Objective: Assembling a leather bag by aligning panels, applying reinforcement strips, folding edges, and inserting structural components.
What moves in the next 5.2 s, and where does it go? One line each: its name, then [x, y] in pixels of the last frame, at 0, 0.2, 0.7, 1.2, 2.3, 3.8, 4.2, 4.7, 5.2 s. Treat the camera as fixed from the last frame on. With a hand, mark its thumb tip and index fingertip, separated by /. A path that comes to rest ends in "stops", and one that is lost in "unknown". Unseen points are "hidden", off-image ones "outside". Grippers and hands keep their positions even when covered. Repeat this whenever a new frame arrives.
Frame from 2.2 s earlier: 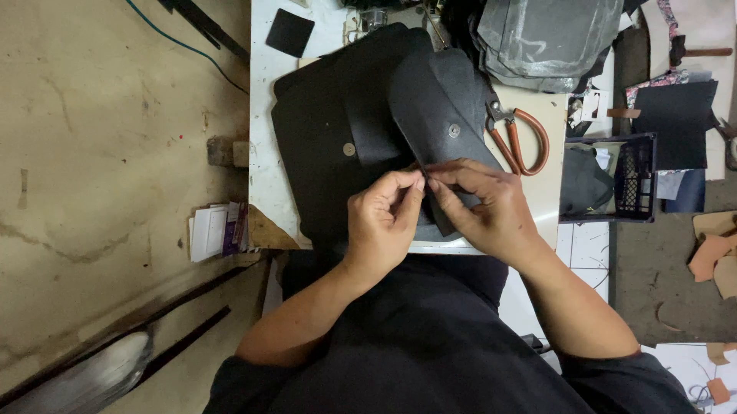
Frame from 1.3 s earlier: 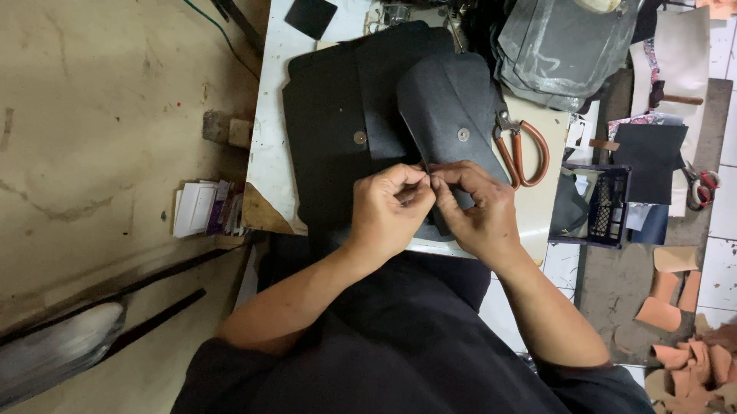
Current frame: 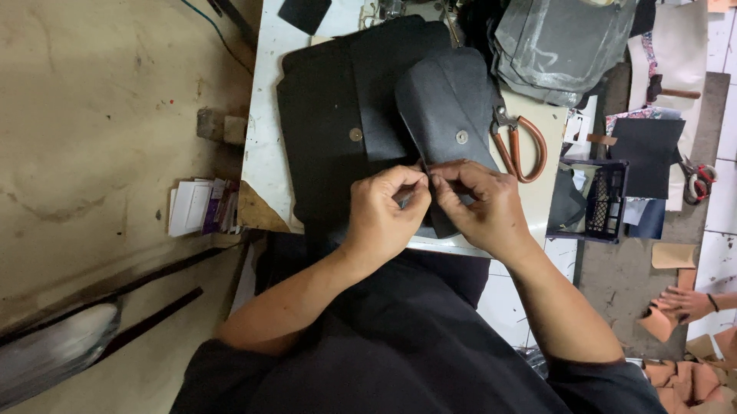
black leather flap with snap and green strip: [442, 135] [441, 136] [446, 136] [447, 138] [449, 146] [435, 123] [438, 122] [433, 126] [428, 126]
left hand: [424, 184]/[429, 183] [423, 180]/[424, 174] [423, 184]/[426, 175] [428, 182]/[426, 174] [395, 179]/[396, 168] [383, 162]/[382, 150] [385, 161]/[377, 148] [377, 159]/[378, 148] [375, 162]/[378, 148]
right hand: [435, 179]/[430, 177] [435, 180]/[427, 177] [436, 173]/[432, 173] [435, 176]/[429, 174] [417, 180]/[416, 178] [402, 164]/[415, 169] [410, 166]/[418, 170] [404, 162]/[413, 168] [396, 166]/[396, 167]

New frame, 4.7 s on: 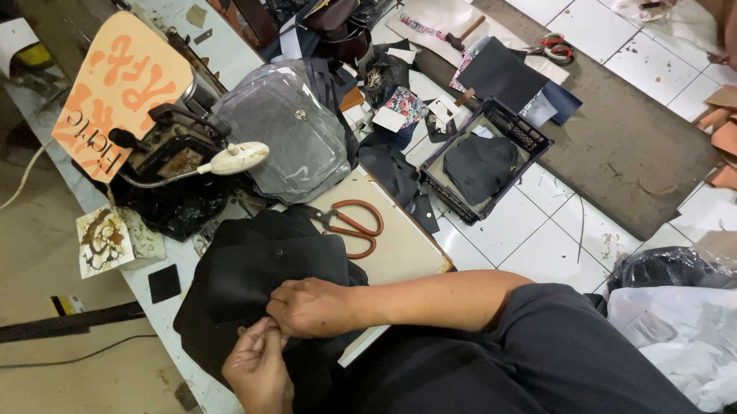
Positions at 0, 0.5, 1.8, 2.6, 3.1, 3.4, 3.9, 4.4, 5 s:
black leather flap with snap and green strip: [282, 271] [282, 272] [276, 278] [278, 273] [278, 272] [286, 261] [287, 259] [261, 295] [267, 292]
left hand: [273, 324]/[269, 315] [273, 328]/[269, 316] [277, 314]/[274, 307] [288, 307]/[287, 300] [287, 302]/[288, 299] [278, 303]/[283, 304] [282, 307]/[280, 301] [268, 327]/[259, 317] [262, 330]/[248, 316]
right hand: [277, 318]/[287, 314] [283, 319]/[284, 320] [272, 316]/[283, 325] [288, 296]/[282, 291] [286, 306]/[282, 300] [294, 290]/[289, 282] [296, 305]/[289, 298] [253, 337]/[246, 291] [287, 305]/[288, 308]

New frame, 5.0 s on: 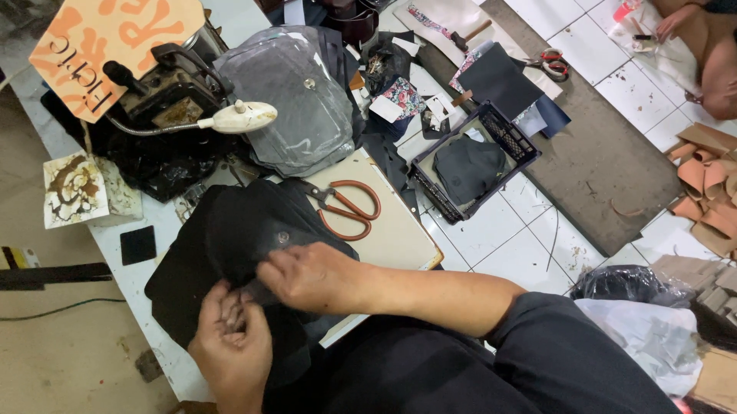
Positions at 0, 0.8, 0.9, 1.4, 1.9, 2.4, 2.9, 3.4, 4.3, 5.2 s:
black leather flap with snap and green strip: [256, 259] [264, 267] [263, 269] [263, 258] [258, 249] [272, 270] [262, 268] [266, 277] [267, 276] [315, 303]
left hand: [246, 298]/[232, 283] [246, 302]/[238, 281] [244, 305]/[229, 280] [267, 298]/[201, 259] [241, 302]/[208, 262] [250, 317]/[232, 282] [259, 307]/[230, 283] [244, 320]/[245, 293] [244, 320]/[232, 301] [269, 288]/[278, 273]
right hand: [276, 274]/[277, 277] [297, 266]/[256, 244] [295, 273]/[253, 245] [272, 305]/[248, 266] [265, 288]/[251, 257] [293, 296]/[267, 278] [280, 301]/[276, 288] [295, 302]/[283, 296] [276, 322]/[282, 294] [308, 274]/[311, 289]

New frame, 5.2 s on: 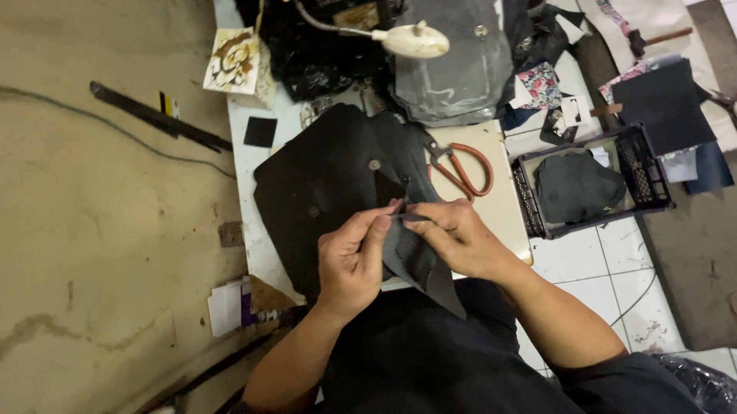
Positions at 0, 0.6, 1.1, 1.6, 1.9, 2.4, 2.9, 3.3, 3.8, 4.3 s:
black leather flap with snap and green strip: [412, 251] [396, 252] [382, 241] [388, 231] [389, 230] [387, 237] [389, 230] [383, 228] [378, 234] [422, 232]
left hand: [383, 218]/[395, 208] [370, 230]/[375, 213] [373, 244]/[348, 205] [357, 227]/[346, 204] [360, 230]/[354, 204] [359, 229]/[350, 215] [345, 231]/[343, 215] [348, 230]/[346, 214] [353, 224]/[343, 212] [367, 225]/[377, 215]
right hand: [412, 222]/[408, 236] [395, 239]/[394, 200] [380, 231]/[384, 191] [388, 234]/[385, 191] [385, 232]/[384, 189] [401, 225]/[392, 206] [384, 259]/[390, 192] [380, 242]/[387, 187] [383, 228]/[374, 200] [439, 177]/[412, 180]

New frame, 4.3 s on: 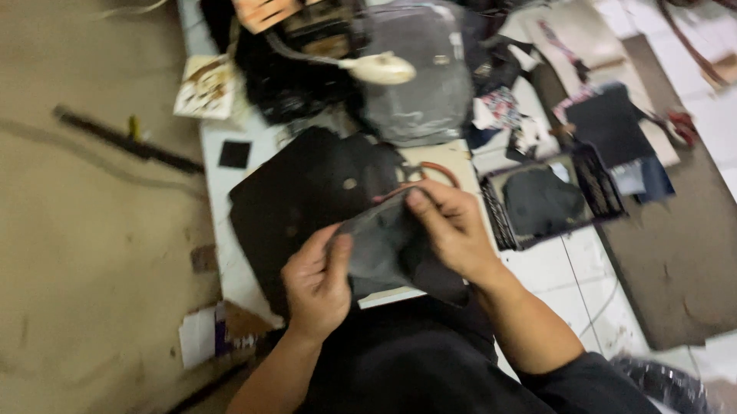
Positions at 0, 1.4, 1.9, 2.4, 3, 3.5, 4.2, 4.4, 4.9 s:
black leather flap with snap and green strip: [394, 244] [389, 239] [362, 223] [370, 220] [365, 257] [369, 260] [378, 250] [379, 278] [386, 276]
left hand: [341, 240]/[351, 229] [350, 235]/[362, 215] [344, 249]/[322, 180] [317, 248]/[304, 191] [331, 233]/[340, 206] [336, 232]/[344, 217] [349, 255]/[349, 233] [352, 271]/[351, 256] [336, 259]/[346, 254]
right hand: [407, 191]/[382, 195] [431, 178]/[419, 200] [357, 248]/[336, 230] [378, 262]/[337, 236] [379, 247]/[364, 229] [398, 225]/[387, 227] [370, 265]/[363, 240] [393, 278]/[381, 262] [422, 226]/[411, 226]

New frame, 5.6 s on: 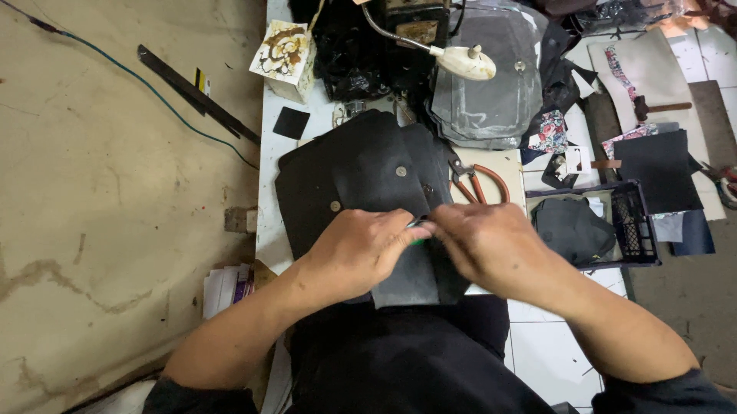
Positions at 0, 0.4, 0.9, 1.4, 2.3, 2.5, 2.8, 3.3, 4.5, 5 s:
black leather flap with snap and green strip: [424, 265] [442, 217] [421, 213] [425, 263] [410, 185] [416, 199] [412, 205] [338, 217] [370, 208] [366, 218]
left hand: [417, 231]/[407, 236] [327, 206]/[326, 231] [404, 192]/[388, 196] [428, 226]/[408, 233] [358, 165]/[357, 184] [370, 170]/[375, 171] [349, 183]/[357, 179] [373, 244]/[372, 218] [379, 246]/[379, 276] [348, 248]/[346, 272]
right hand: [432, 229]/[443, 239] [568, 165]/[591, 205] [511, 213]/[503, 198] [418, 242]/[453, 206] [432, 277]/[481, 171] [433, 244]/[430, 221] [421, 222]/[419, 196] [396, 236]/[383, 209] [414, 231]/[425, 245] [438, 257]/[440, 266]

